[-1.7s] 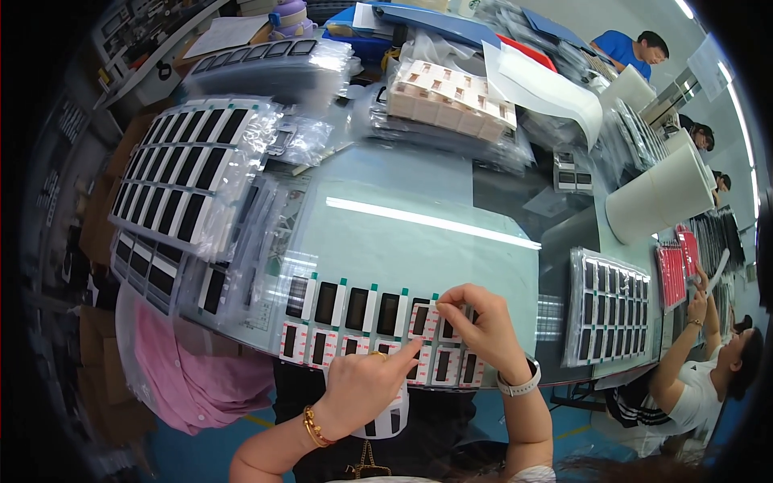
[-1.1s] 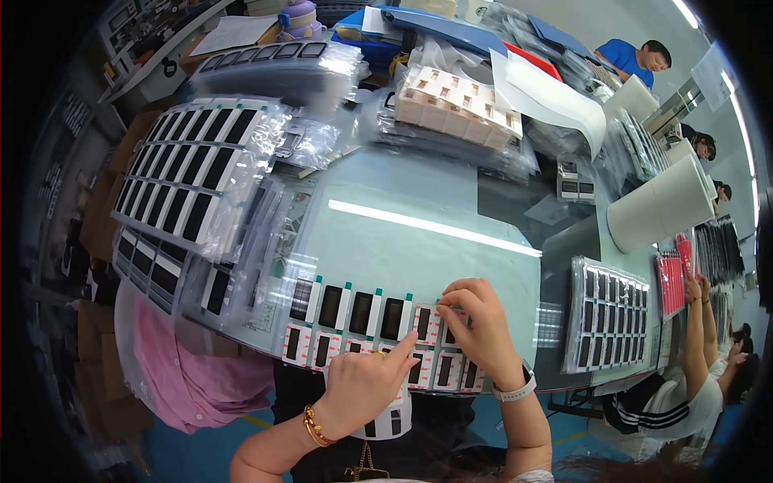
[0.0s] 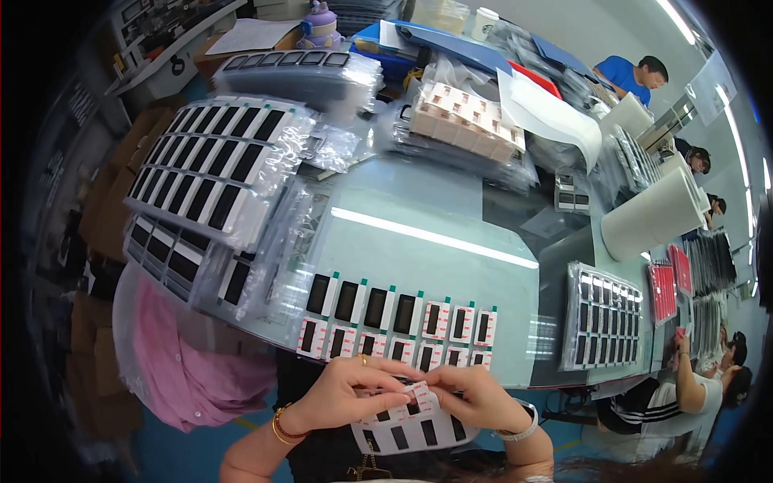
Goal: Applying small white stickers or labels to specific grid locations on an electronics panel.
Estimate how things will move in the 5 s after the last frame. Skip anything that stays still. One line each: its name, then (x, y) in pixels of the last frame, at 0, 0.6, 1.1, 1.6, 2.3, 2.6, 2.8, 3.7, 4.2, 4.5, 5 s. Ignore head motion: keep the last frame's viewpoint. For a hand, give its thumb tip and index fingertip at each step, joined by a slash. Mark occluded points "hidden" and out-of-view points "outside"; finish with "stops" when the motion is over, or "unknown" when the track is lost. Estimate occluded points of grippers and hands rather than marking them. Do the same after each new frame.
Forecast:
white sticker backing sheet, nearly used up: (408, 418) (370, 409) (372, 421) (365, 407) (364, 406) (366, 404) (368, 404) (373, 399) (375, 410) (391, 401) (377, 419)
white and red frame sticker: hidden (410, 374) (417, 311) (414, 315) (410, 317) (410, 317) (410, 316) (411, 315) (404, 314) stops
left hand: (402, 399)/(403, 390) (373, 362)/(374, 367) (391, 374)/(380, 376) (394, 362)/(397, 343) (392, 362)/(396, 340) (391, 361)/(397, 335) (391, 361)/(397, 335) (400, 346)/(399, 320) (393, 356)/(396, 318) (378, 392)/(380, 373) (371, 398)/(376, 393)
right hand: (433, 393)/(424, 386) (438, 366)/(438, 362) (441, 296)/(443, 296) (436, 300)/(436, 300) (431, 302)/(431, 300) (430, 303)/(432, 300) (430, 303)/(431, 300) (425, 302)/(430, 294) (419, 382)/(405, 354) (415, 385)/(406, 367) (402, 389)/(392, 381)

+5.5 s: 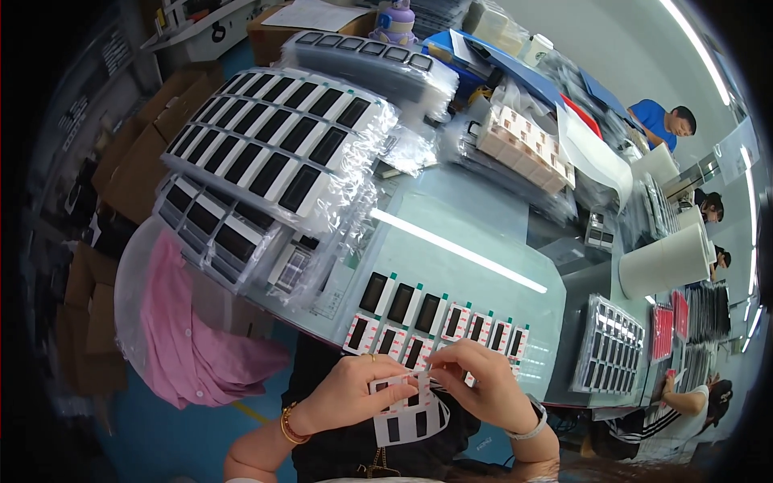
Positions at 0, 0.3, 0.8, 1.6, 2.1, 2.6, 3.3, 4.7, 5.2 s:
white sticker backing sheet, nearly used up: (406, 411) (409, 395) (397, 379) (406, 372) (414, 371) (412, 373) (398, 383) (358, 369) (361, 346)
white and red frame sticker: (424, 380) (417, 373) (432, 314) stops
left hand: (412, 392)/(411, 381) (397, 370)/(392, 370) (405, 364)/(400, 360) (404, 355)/(413, 336) (402, 352)/(416, 330) (398, 355)/(421, 332) (413, 360)/(421, 324) (373, 355)/(372, 351) (378, 351)/(385, 331)
right hand: (436, 377)/(433, 368) (444, 370)/(443, 362) (454, 301)/(454, 300) (450, 303)/(450, 301) (448, 304)/(449, 301) (448, 304)/(450, 298) (440, 352)/(432, 324) (435, 292)/(437, 292) (429, 297)/(430, 296)

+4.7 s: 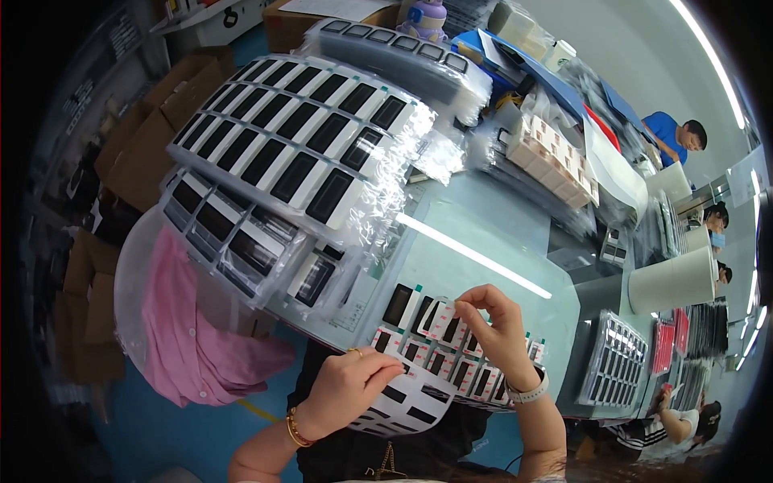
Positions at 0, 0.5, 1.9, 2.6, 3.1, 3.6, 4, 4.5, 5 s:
white sticker backing sheet, nearly used up: (402, 402) (402, 376) (415, 379) (442, 401) (510, 481) outside outside outside outside
clear panel with grid of black windows: (461, 359) (461, 359) (461, 359) (461, 359) (461, 359) (461, 359) (456, 359) (478, 380) (500, 384)
left hand: (395, 368)/(393, 364) (398, 363)/(407, 343) (393, 365)/(421, 339) (397, 357)/(411, 335) (430, 415)/(446, 403) (320, 343)/(319, 336) (319, 330)/(319, 332) (362, 350)/(356, 350) (357, 357)/(350, 351)
right hand: (460, 306)/(461, 306) (453, 310)/(453, 308) (450, 311)/(454, 306) (450, 306)/(453, 279) (433, 424)/(417, 395) (531, 481)/(534, 481) (521, 429)/(522, 422) (517, 423)/(507, 423) outside

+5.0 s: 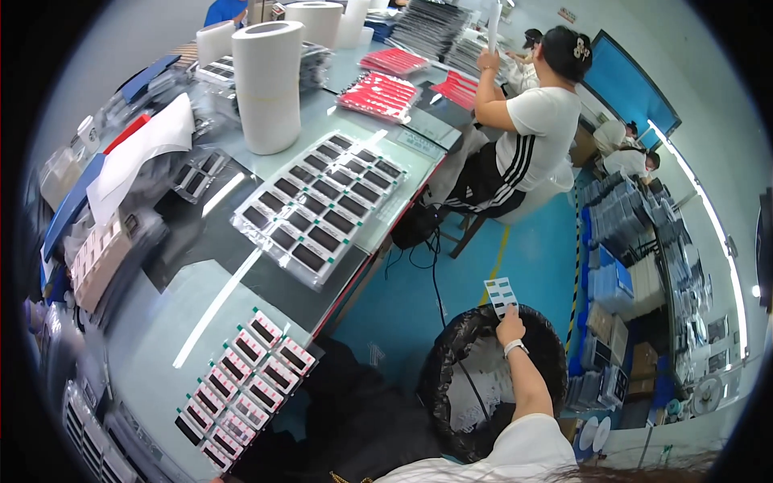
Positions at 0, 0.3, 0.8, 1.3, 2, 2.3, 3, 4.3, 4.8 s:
trash bin with black liner: (493, 380) (493, 380) (488, 376) (488, 346) (474, 334) (483, 329) (483, 329) hidden hidden
left hand: (224, 482)/outside (217, 480)/outside (216, 478)/outside (222, 479)/(222, 482) (200, 475)/(191, 466) (195, 461)/(187, 451) (193, 461)/(185, 452) (202, 456)/(194, 450) (200, 456)/(193, 452)
right hand: (505, 321)/(511, 307) (490, 358)/(498, 352) (462, 310)/(465, 316) (430, 322)/(446, 315) (422, 292)/(430, 282) (263, 336)/(263, 329) outside (127, 231)/(124, 230) (121, 242)/(121, 239)

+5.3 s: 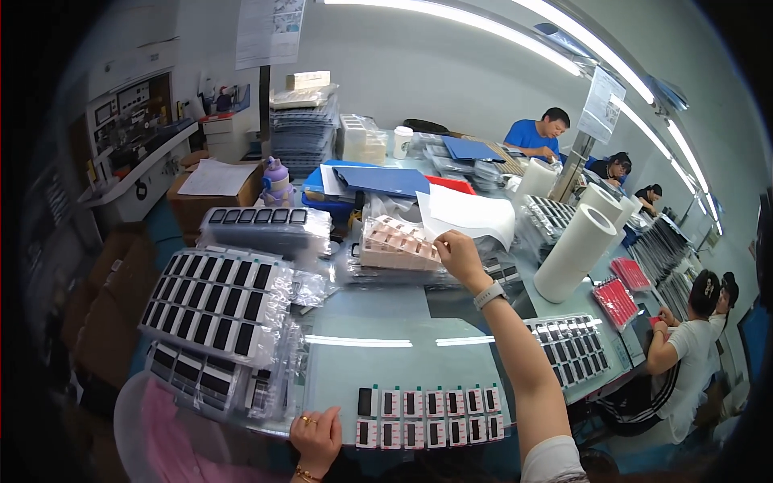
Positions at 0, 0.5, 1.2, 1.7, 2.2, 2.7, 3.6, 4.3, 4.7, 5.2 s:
full sheet of white and red stickers: (402, 237) (397, 238) (399, 236) (426, 255) (395, 313) (387, 353) (360, 426) (387, 460) (390, 474) (389, 479)
left hand: (333, 416)/(335, 409) (333, 417)/(335, 409) (332, 417)/(334, 409) (332, 415)/(334, 409) (356, 410)/(348, 384) (368, 386)/(354, 378) (330, 442)/(305, 408) (370, 451)/(372, 447) (385, 461)/(390, 462) (384, 469)/(389, 459)
right hand: (436, 245)/(437, 244) (434, 250)/(434, 251) (434, 254)/(438, 252) (473, 231)/(470, 231) (464, 315)/(459, 322) (432, 363)/(422, 367) (406, 262)/(406, 249) (391, 443)/(396, 444) (402, 463)/(396, 469) (407, 452)/(400, 451)

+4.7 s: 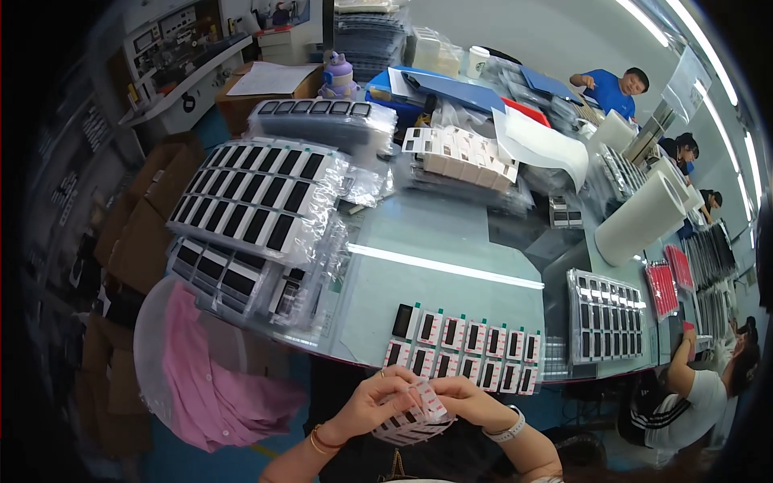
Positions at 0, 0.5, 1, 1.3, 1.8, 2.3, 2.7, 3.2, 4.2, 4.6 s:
full sheet of white and red stickers: (413, 412) (411, 417) (413, 415) (414, 409) (420, 417) (397, 407) (394, 405) (385, 403) (377, 269) (372, 236)
white and red frame sticker: hidden hidden hidden hidden hidden (418, 397) (415, 393) (411, 388) (486, 349) (480, 334)
left hand: (411, 395)/(416, 397) (407, 403)/(415, 393) (403, 400)/(412, 391) (400, 392)/(407, 390) (420, 407)/(423, 403) (409, 400)/(407, 391) (406, 399)/(404, 389) (401, 405)/(394, 381) (364, 234)/(363, 219) (413, 262)/(426, 232)
right hand: (428, 400)/(419, 406) (437, 390)/(429, 387) (435, 391)/(431, 379) (441, 396)/(436, 392) (439, 394)/(435, 384) (443, 390)/(441, 378) (434, 393)/(430, 380) (423, 403)/(421, 394) (485, 368)/(496, 351) (494, 336)/(499, 332)

